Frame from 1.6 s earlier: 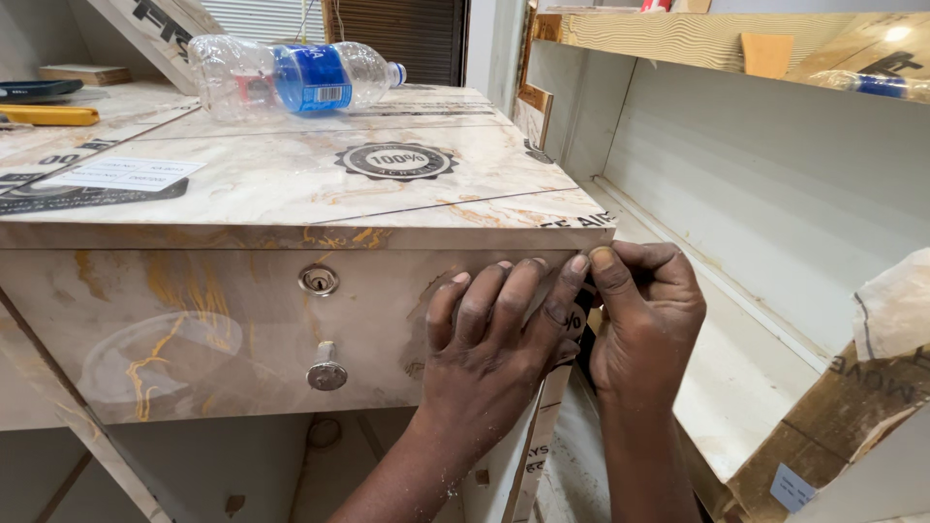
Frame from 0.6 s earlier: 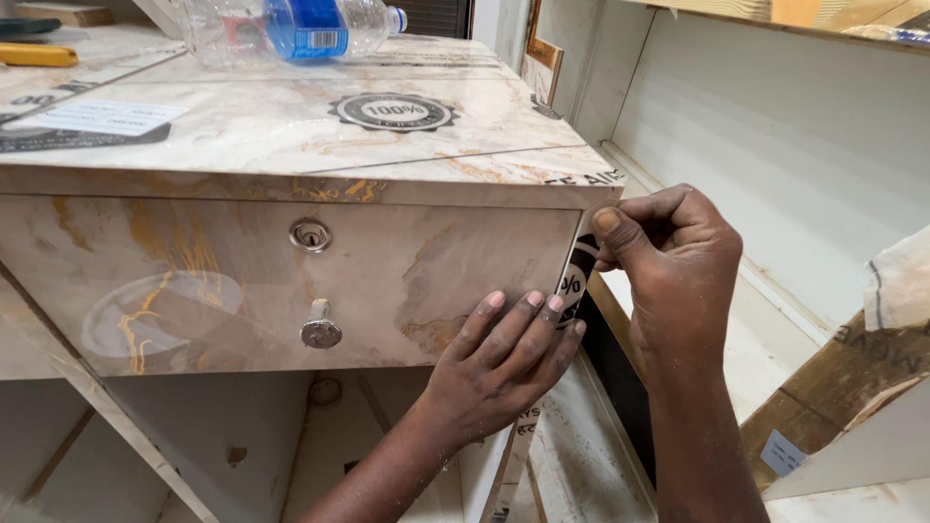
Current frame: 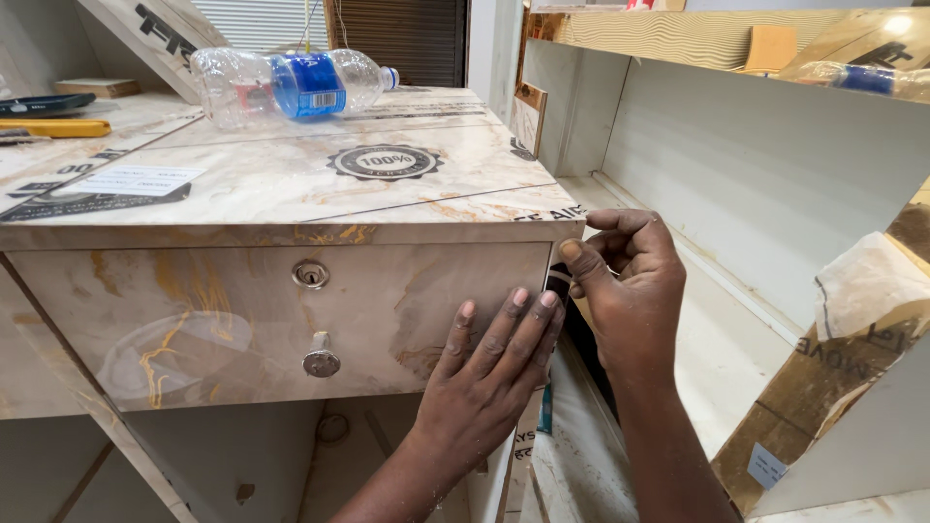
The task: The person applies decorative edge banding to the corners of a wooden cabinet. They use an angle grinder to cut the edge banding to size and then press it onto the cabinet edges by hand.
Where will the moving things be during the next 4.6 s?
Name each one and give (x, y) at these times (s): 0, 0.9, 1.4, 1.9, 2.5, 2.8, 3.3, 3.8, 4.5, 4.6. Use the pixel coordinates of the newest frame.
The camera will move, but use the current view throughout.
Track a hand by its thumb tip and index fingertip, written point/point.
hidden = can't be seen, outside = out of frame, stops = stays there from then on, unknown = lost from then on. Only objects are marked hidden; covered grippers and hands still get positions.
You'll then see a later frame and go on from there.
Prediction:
marble-patterned edge banding strip: (529, 414) (533, 410) (531, 409) (532, 406) (545, 404) (559, 406) (566, 406) (559, 413) (555, 421) (556, 421)
right hand: (565, 242)/(590, 222) (567, 244)/(586, 244) (568, 244)/(584, 249) (567, 244)/(583, 249) (572, 276)/(584, 250) (576, 277)/(584, 265) (575, 283)/(586, 253) (571, 272)/(591, 250) (580, 237)/(598, 238) (588, 235)/(600, 236)

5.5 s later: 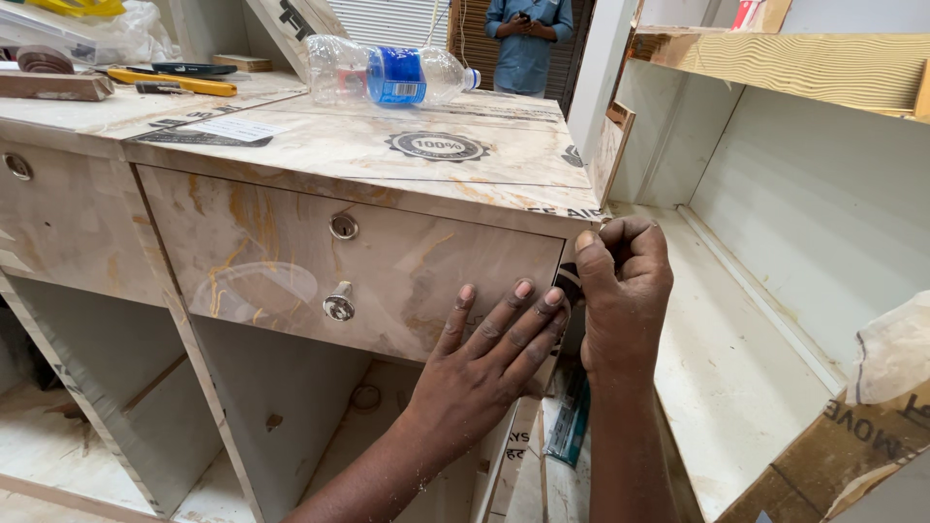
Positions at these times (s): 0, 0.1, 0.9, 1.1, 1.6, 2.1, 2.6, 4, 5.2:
left hand: (533, 373)/(560, 312) (534, 374)/(559, 313) (530, 372)/(557, 314) (529, 369)/(558, 312) (536, 372)/(559, 314) (534, 370)/(562, 313) (536, 374)/(558, 317) (539, 372)/(570, 333) (554, 347)/(592, 277)
right hand: (588, 238)/(604, 237) (586, 238)/(603, 237) (578, 262)/(600, 250) (579, 250)/(601, 246) (582, 240)/(601, 240) (597, 229)/(600, 239) (585, 235)/(600, 242) (520, 441)/(529, 439) (521, 445)/(531, 445)

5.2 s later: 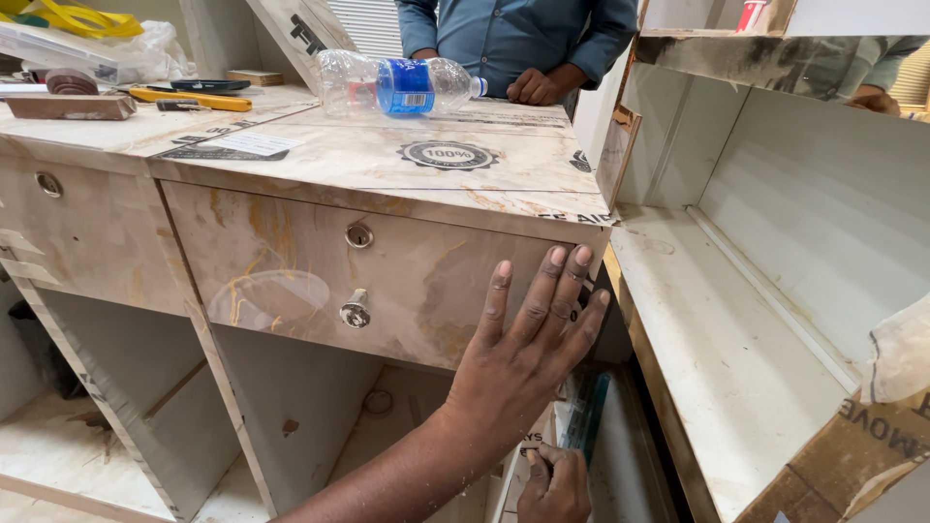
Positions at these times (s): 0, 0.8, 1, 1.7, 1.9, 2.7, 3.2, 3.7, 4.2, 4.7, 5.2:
marble-patterned edge banding strip: (546, 414) (543, 420) (546, 422) (545, 417) (546, 426) (549, 418) (546, 428) (539, 433) (533, 442) (520, 453) (516, 461)
left hand: (566, 358)/(603, 288) (569, 356)/(599, 294) (571, 359)/(598, 299) (561, 395)/(609, 299) (562, 387)/(609, 307) (559, 406)/(598, 290) (556, 386)/(595, 292) (551, 380)/(593, 293) (551, 350)/(589, 292) (550, 357)/(584, 298) (547, 373)/(576, 310)
right hand: (534, 455)/(544, 456) (533, 464)/(542, 464) (528, 466)/(543, 459) (524, 465)/(540, 471) (524, 473)/(538, 472) (524, 478)/(545, 472) (522, 485)/(550, 473) (513, 522)/(535, 515) (513, 516)/(524, 516) (559, 467)/(558, 475) (598, 267)/(607, 270)

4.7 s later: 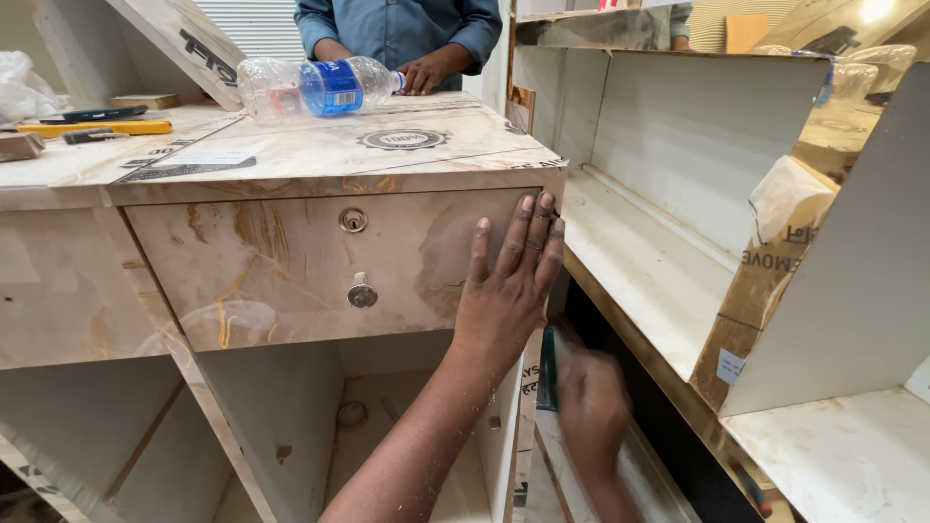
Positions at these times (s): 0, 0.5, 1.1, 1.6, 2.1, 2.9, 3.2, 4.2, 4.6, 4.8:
marble-patterned edge banding strip: (532, 356) (531, 362) outside outside outside outside outside outside outside outside
left hand: (535, 278)/(556, 220) (536, 291)/(552, 231) (474, 424)/(446, 340) (418, 487)/(395, 398) (401, 502)/(390, 421) outside/(357, 443) (371, 522)/(358, 446) (366, 520)/(374, 465) outside/(376, 468) (366, 517)/(375, 473)
right hand: (564, 356)/(563, 364) (562, 193)/(568, 195) (482, 360)/(494, 335) (405, 429)/(410, 418) (388, 453)/(392, 440) (360, 480)/(365, 467) (350, 482)/(359, 479) (368, 499)/(370, 483) (367, 492)/(366, 482) (368, 492)/(380, 484)

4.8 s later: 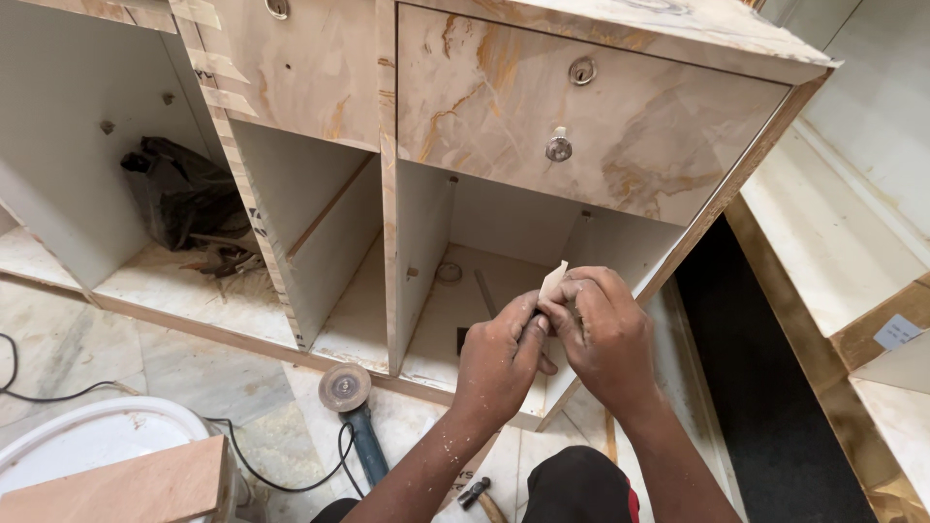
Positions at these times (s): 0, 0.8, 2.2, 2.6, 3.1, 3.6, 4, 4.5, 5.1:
marble-patterned edge banding strip: (474, 465) (470, 452) (275, 199) (32, 440) (107, 467) outside outside (86, 518) (105, 507)
small plywood offcut: (124, 487) (124, 487) (124, 487) (124, 487) (124, 487) (124, 487) (124, 487) (124, 487) (144, 513)
left hand: (543, 320)/(552, 293) (509, 346)/(525, 338) unknown
right hand: (547, 303)/(564, 299) (595, 321)/(597, 316) (405, 302)/(405, 302) (259, 442)/(264, 441) (270, 452)/(272, 449) (256, 458)/(266, 449) (260, 461)/(263, 456) (271, 470)/(276, 471) (272, 460)/(276, 457)

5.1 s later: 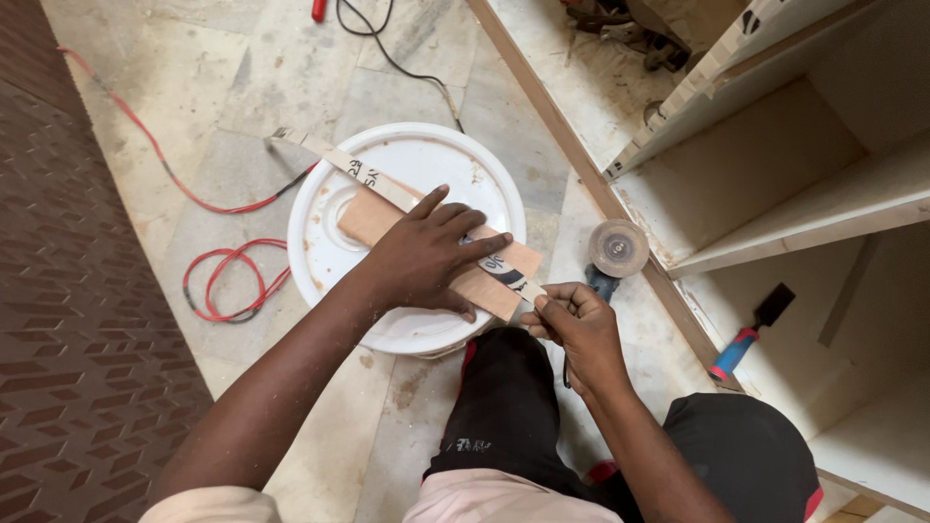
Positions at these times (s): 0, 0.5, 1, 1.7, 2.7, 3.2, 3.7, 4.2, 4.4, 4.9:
marble-patterned edge banding strip: (400, 196) (386, 201) (386, 204) (385, 208) (373, 197) (373, 197) (373, 197) (373, 197) (373, 197) (404, 195)
small plywood offcut: (436, 254) (415, 254) (416, 253) (412, 251) (401, 247) (401, 247) (401, 247) (401, 247) (401, 247) (410, 267)
blue angle grinder: (607, 273) (607, 273) (607, 273) (614, 288) (628, 296) (683, 332) (655, 369) (656, 365) (697, 351) (672, 353)
left hand: (470, 321)/(508, 236) (464, 327)/(495, 239) (496, 274)/(490, 253) (497, 269)/(477, 251) (559, 354)/(539, 313) (623, 472)/(630, 328) (596, 515)/(610, 374) (611, 497)/(609, 371) (512, 350)/(483, 302) (504, 283)/(468, 243)
right hand: (542, 298)/(542, 293) (542, 293)/(541, 286) (562, 281)/(545, 278) (592, 308)/(621, 308) (605, 324)/(628, 301) (741, 335)/(685, 298) (716, 367)/(654, 335) (669, 362)/(639, 332) (695, 344)/(679, 318) (664, 339)/(643, 316)

